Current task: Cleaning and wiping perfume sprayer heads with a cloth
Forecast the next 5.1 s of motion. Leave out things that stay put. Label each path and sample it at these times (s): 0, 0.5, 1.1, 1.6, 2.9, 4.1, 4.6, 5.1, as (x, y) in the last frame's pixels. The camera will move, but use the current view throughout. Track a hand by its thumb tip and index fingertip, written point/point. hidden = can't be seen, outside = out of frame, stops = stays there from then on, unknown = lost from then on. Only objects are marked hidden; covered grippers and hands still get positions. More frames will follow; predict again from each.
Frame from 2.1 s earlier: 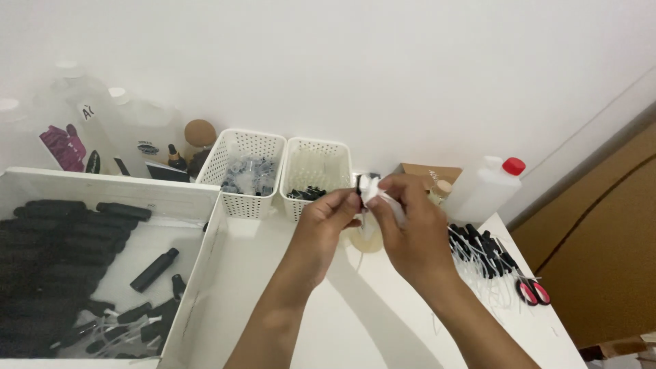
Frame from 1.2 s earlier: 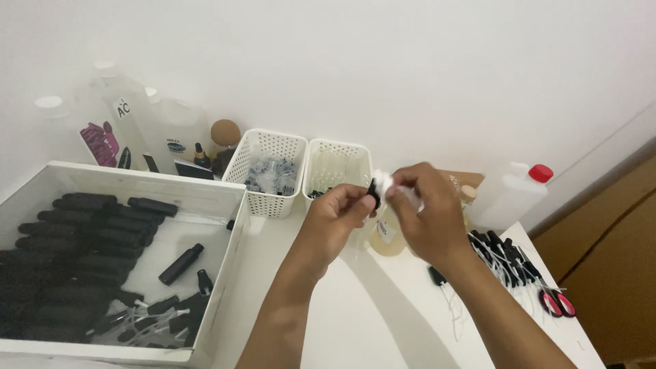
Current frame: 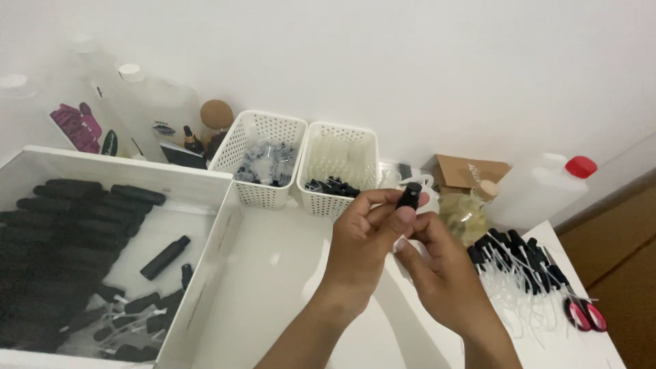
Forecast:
white wiping cloth: (401, 246) (524, 240) (537, 220) (552, 206) (407, 226) (373, 209) (360, 204) (356, 211)
black sprayer head with tube: (409, 199) (529, 214) hidden hidden hidden hidden hidden hidden
black sprayer head with tube: hidden hidden hidden hidden (332, 170) (340, 179) (349, 187) (327, 179)
left hand: (411, 210)/(404, 198) (324, 197)/(327, 189) (169, 266)/(158, 248) (127, 302)/(136, 299) (343, 205)/(343, 185) (343, 188)/(341, 180) (349, 192)/(358, 184) (326, 184)/(334, 175)
right hand: (401, 242)/(402, 242) (532, 243)/(535, 249) (543, 223)/(549, 224) (554, 209)/(561, 212) (406, 229)/(413, 228) (376, 215)/(377, 215) (366, 198)/(355, 210) (354, 223)/(360, 220)

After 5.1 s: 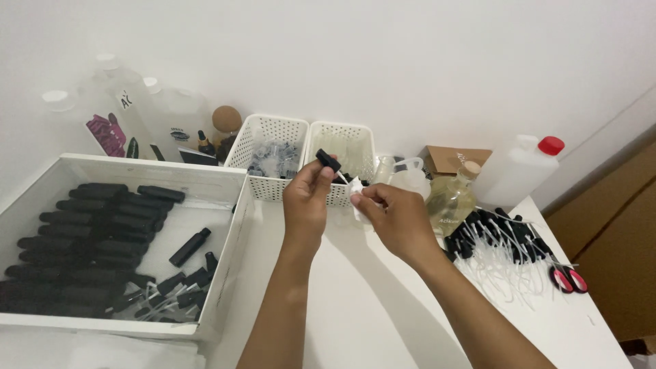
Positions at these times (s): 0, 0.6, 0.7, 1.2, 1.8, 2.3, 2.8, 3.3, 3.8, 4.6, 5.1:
white wiping cloth: (356, 190) (358, 179) (353, 179) (354, 193) (381, 213) (367, 183) (347, 184) (355, 166) (359, 155) (354, 169) (357, 173)
black sprayer head with tube: (329, 162) (338, 168) (341, 170) (322, 164) (295, 160) (359, 166) (357, 172) (343, 186) (351, 186) stops
left hand: (328, 166)/(335, 159) (336, 171)/(347, 157) (337, 172)/(348, 158) (320, 166)/(326, 153) (286, 164)/(288, 152) (355, 171)/(358, 161) (344, 181)/(348, 178) (332, 180)/(345, 182) (341, 180)/(349, 182) (340, 177)/(358, 185) (346, 175)/(350, 184)
right hand: (354, 200)/(359, 198) (361, 181)/(358, 188) (357, 187)/(352, 197) (350, 199)/(355, 218) (380, 206)/(372, 225) (365, 189)/(362, 212) (354, 188)/(359, 185) (362, 169)/(366, 167) (367, 159)/(372, 157) (361, 170)/(366, 169) (364, 175)/(368, 176)

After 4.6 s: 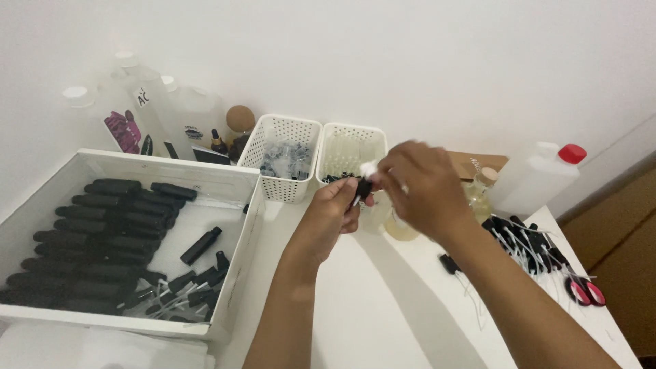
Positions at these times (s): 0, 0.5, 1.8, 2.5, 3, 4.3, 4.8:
white wiping cloth: (370, 171) (374, 175) (363, 190) (379, 180) (388, 170) (400, 171) (382, 221)
black sprayer head with tube: (362, 191) (367, 192) (372, 180) (367, 194) (368, 195) (367, 191) (382, 186)
left hand: (355, 180)/(374, 187) (363, 178)/(366, 187) (354, 181)/(366, 184) (361, 180)/(374, 196) (358, 180)/(370, 191) (354, 177)/(369, 187) (378, 184)/(385, 182)
right hand: (378, 173)/(383, 172) (381, 177)/(385, 179) (370, 194)/(377, 191) (384, 187)/(389, 184) (393, 181)/(400, 179) (401, 178)/(408, 176) (386, 227)/(388, 230)

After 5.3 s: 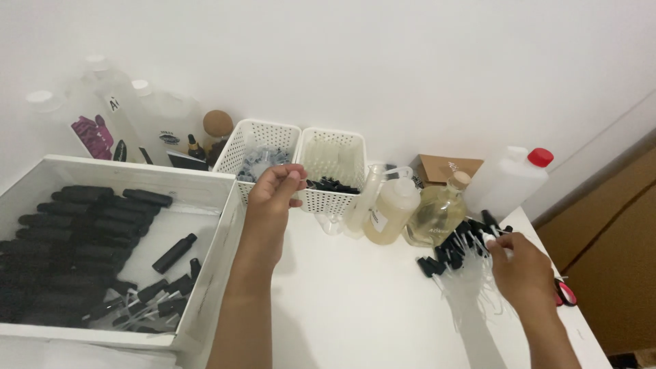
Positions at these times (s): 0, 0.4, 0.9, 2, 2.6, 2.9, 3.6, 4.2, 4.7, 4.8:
white wiping cloth: (492, 242) (481, 232) (468, 192) (397, 187) (395, 189) (394, 187) (383, 192) (357, 210) (390, 190) (384, 191)
black sprayer head with tube: hidden hidden hidden (334, 151) (377, 163) (382, 168) (396, 169) (348, 144) (321, 137) (344, 157)
left hand: (295, 175)/(300, 171) (213, 200)/(218, 202) (184, 226)/(195, 215) (344, 189)/(341, 184) (385, 195)/(382, 194) (382, 198)/(381, 199) (384, 210)/(378, 206) (347, 145)/(353, 141) (317, 137)/(327, 136) (341, 154)/(350, 151)
right hand: (492, 243)/(495, 248) (480, 230)/(486, 239) (476, 184)/(474, 190) (413, 179)/(411, 179) (403, 189)/(401, 186) (391, 192)/(397, 178) (397, 189)/(409, 188) (370, 199)/(388, 212) (401, 186)/(414, 198) (394, 187)/(408, 195)

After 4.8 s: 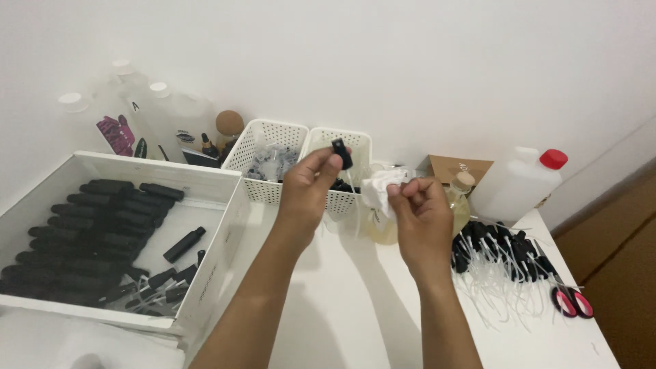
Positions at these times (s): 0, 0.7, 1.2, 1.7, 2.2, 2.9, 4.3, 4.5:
white wiping cloth: (382, 190) (362, 215) (367, 187) (377, 187) (379, 192) (366, 204) (390, 190) (381, 190)
black sprayer head with tube: (341, 155) (298, 129) (323, 158) (346, 185) (356, 190) hidden (368, 188) (368, 188)
left hand: (338, 152)/(348, 149) (294, 129)/(300, 128) (356, 183)/(352, 193) (338, 176)/(336, 192) (348, 183)/(347, 196) (356, 191)/(356, 196) (368, 197)/(367, 183) (367, 198)/(365, 181)
right hand: (392, 186)/(406, 194) (371, 206)/(381, 195) (364, 194)/(376, 181) (375, 186)/(390, 182) (374, 189)/(391, 189) (358, 203)/(373, 200) (390, 184)/(405, 188) (371, 187)/(388, 190)

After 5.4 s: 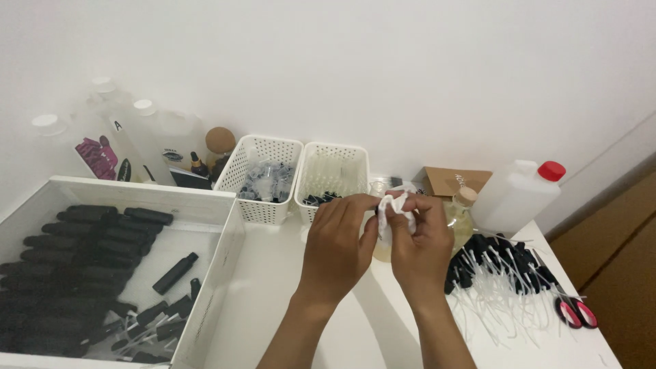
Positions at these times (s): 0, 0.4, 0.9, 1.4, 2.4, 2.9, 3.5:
white wiping cloth: (395, 210) (399, 208) (393, 213) (392, 212) (387, 213) (404, 206) (412, 206)
left hand: (376, 217)/(378, 203) (376, 216)/(377, 201) (378, 215)/(374, 202) (364, 218)/(364, 205) (368, 219)/(370, 212) (372, 211)/(381, 205) (379, 215)/(382, 215)
right hand: (389, 207)/(404, 213) (393, 204)/(410, 211) (388, 208)/(404, 215) (381, 210)/(400, 212) (378, 213)/(396, 219) (399, 203)/(415, 210) (404, 202)/(423, 210)

